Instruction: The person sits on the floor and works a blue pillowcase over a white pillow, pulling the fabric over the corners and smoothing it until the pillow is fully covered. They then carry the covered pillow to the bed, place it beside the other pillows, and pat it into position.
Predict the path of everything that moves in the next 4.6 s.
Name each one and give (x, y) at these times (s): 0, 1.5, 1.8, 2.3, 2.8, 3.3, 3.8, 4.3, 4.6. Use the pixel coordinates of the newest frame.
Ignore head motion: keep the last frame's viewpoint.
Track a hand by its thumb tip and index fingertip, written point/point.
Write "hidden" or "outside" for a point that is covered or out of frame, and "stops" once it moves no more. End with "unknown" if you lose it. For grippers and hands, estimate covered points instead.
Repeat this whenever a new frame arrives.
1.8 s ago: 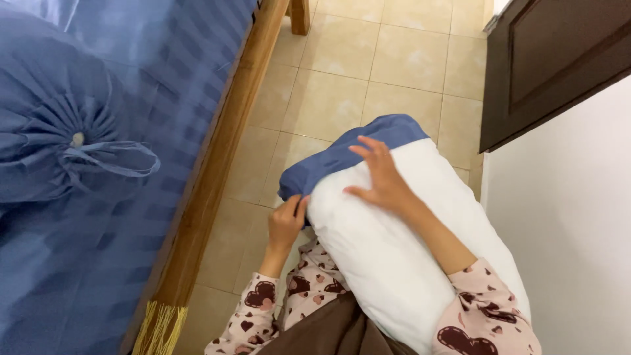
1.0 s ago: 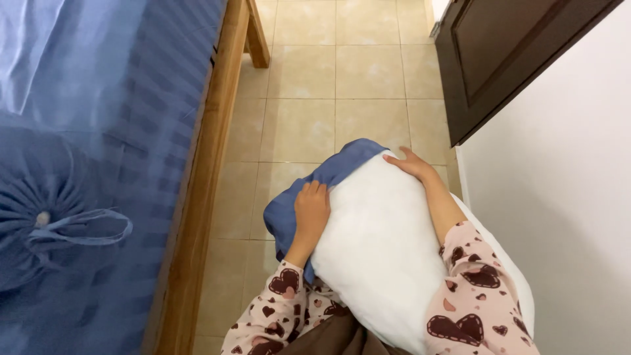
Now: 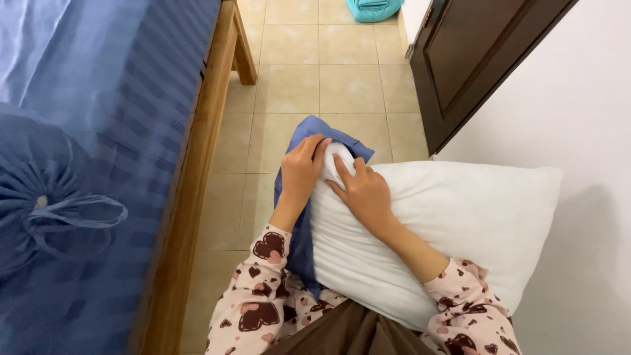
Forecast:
white pillow: (429, 232) (409, 237) (405, 230) (405, 230) (415, 234) (420, 230) (424, 230) (420, 237) (421, 242)
blue striped pillowcase: (308, 182) (312, 174) (315, 177) (310, 184) (317, 187) (328, 170) (312, 170) (333, 177) (340, 193)
left hand: (326, 143)/(320, 138) (362, 171)/(360, 168) (378, 191)/(372, 178) (370, 187)/(361, 170) (339, 153)/(336, 132) (339, 108)/(337, 106) (359, 155)/(355, 144) (381, 178)/(382, 168) (370, 271)/(366, 238)
right hand: (329, 181)/(337, 156) (359, 156)/(366, 145) (354, 143)/(350, 127) (351, 144)/(343, 140) (366, 143)/(362, 139) (363, 142)/(361, 138) (375, 140)/(377, 136) (399, 141)/(394, 135) (410, 158)/(405, 155)

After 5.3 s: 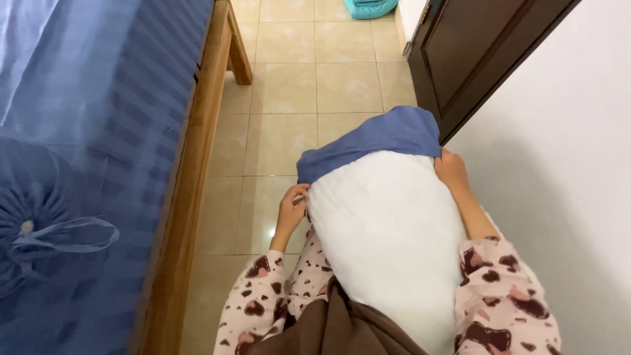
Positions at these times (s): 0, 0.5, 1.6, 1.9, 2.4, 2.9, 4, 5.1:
white pillow: (394, 237) (406, 243) (406, 243) (410, 240) (443, 205) (519, 237) (396, 240) (405, 258)
blue striped pillowcase: (375, 140) (381, 146) (392, 151) (387, 151) (452, 89) (416, 129) (309, 184) (333, 181)
left hand: (305, 200)/(309, 193) (330, 193)/(326, 192) (323, 189)/(325, 186) (343, 181)/(340, 174) (365, 165)/(359, 147) (409, 189)/(404, 156) (311, 233)/(308, 217) (358, 195)/(357, 187)
right hand: (435, 154)/(433, 150) (472, 172)/(472, 167) (466, 174)/(469, 172) (461, 180)/(458, 177) (528, 113)/(539, 123) (415, 186)/(413, 176) (330, 197)/(316, 181) (370, 191)/(374, 178)

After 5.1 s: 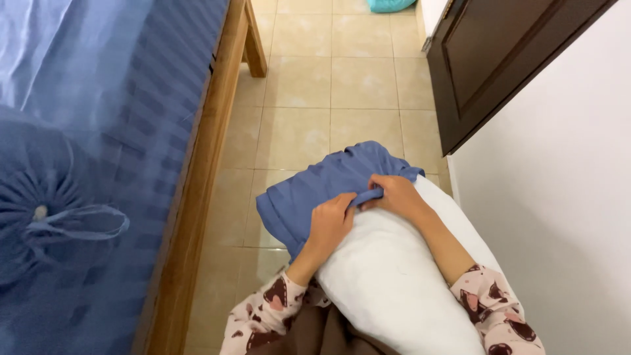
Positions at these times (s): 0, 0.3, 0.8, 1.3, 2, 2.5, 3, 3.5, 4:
white pillow: (399, 271) (413, 272) (398, 264) (404, 256) (383, 239) (367, 268) (381, 256) (374, 274) (364, 262)
blue striped pillowcase: (330, 187) (339, 193) (342, 193) (352, 178) (413, 147) (380, 199) (398, 180) (395, 180) (376, 181)
left hand: (354, 204)/(354, 195) (371, 234)/(378, 222) (300, 263)/(298, 247) (326, 216)/(338, 207) (300, 174)/(290, 163) (274, 229)/(274, 222) (346, 215)/(341, 185) (345, 231)/(364, 222) (346, 184)/(346, 168)
right hand: (368, 199)/(373, 186) (415, 161)/(410, 150) (430, 179)/(428, 173) (431, 188)/(429, 183) (506, 182)/(506, 174) (478, 284)/(473, 276) (445, 208)/(444, 190) (404, 243)/(399, 231) (404, 187)/(408, 187)

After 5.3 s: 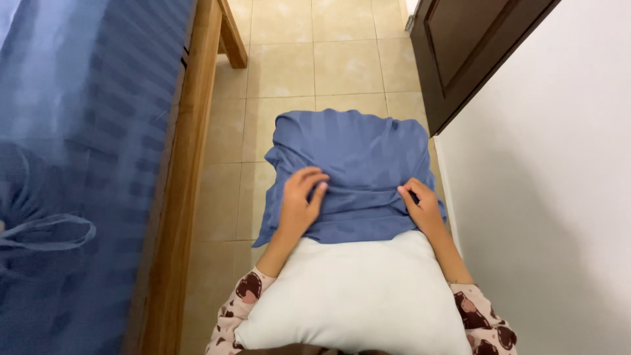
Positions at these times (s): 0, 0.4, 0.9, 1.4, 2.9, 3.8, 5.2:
white pillow: (353, 266) (358, 250) (363, 270) (362, 247) (356, 254) (369, 251) (366, 245)
blue striped pillowcase: (353, 176) (370, 162) (400, 187) (389, 172) (374, 174) (390, 163) (385, 157)
left hand: (325, 185)/(322, 178) (296, 171)/(292, 176) (289, 185)/(294, 191) (352, 142)/(351, 133) (296, 190)/(297, 203) (317, 171)/(318, 163) (303, 169)/(304, 174)
right hand: (399, 188)/(406, 192) (463, 176)/(461, 176) (477, 260)/(477, 266) (456, 182)/(463, 182) (447, 212)/(448, 220) (481, 205)/(488, 205) (471, 200)/(471, 203)

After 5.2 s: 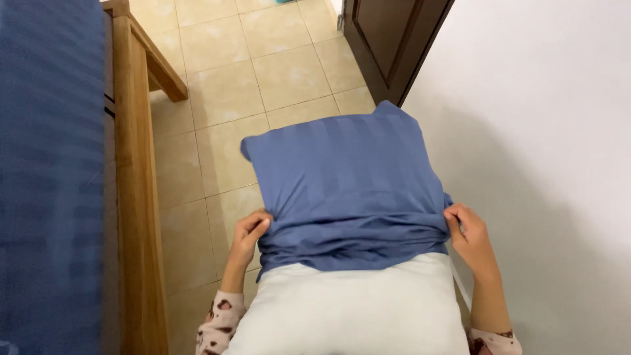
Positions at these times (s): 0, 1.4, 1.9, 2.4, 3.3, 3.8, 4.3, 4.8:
white pillow: (353, 286) (345, 290) (347, 290) (341, 280) (337, 274) (337, 278) (352, 290) (356, 283)
blue striped pillowcase: (350, 187) (346, 187) (356, 183) (347, 181) (347, 184) (339, 189) (361, 192) (367, 186)
left hand: (268, 219)/(271, 223) (322, 232)/(318, 228) (315, 214)/(309, 202) (307, 211)/(308, 210) (268, 193)/(267, 187) (271, 213)/(269, 213) (352, 244)/(348, 240) (325, 234)/(320, 234)
right hand: (446, 213)/(446, 215) (405, 206)/(406, 201) (376, 252)/(386, 250) (381, 224)/(385, 224) (391, 211)/(394, 212) (390, 218)/(394, 219) (405, 229)/(410, 227) (449, 212)/(452, 222)

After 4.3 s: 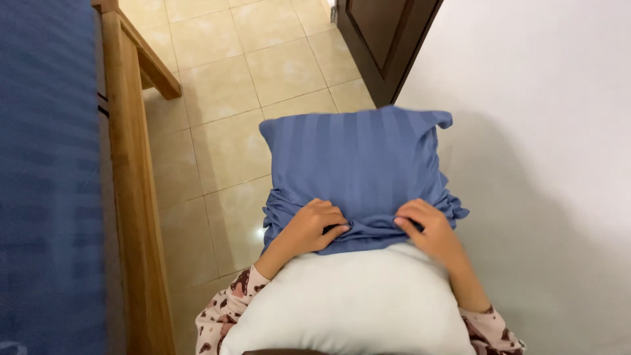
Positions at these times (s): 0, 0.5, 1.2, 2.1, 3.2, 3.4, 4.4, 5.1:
white pillow: (350, 276) (354, 270) (355, 278) (345, 280) (346, 260) (352, 251) (330, 210) (326, 194)
blue striped pillowcase: (355, 179) (360, 174) (356, 182) (330, 177) (341, 173) (343, 164) (346, 120) (322, 96)
left hand: (348, 231)/(344, 227) (321, 223)/(316, 224) (336, 223)/(334, 216) (298, 241)/(286, 245) (263, 204)/(259, 192) (268, 206)/(265, 185) (241, 204)/(236, 192) (301, 116)/(306, 92)
right hand: (400, 214)/(404, 212) (442, 197)/(446, 206) (421, 214)/(426, 195) (415, 220)/(418, 222) (440, 198)/(429, 197) (436, 210)/(434, 198) (252, 201)/(254, 177) (389, 136)/(396, 113)

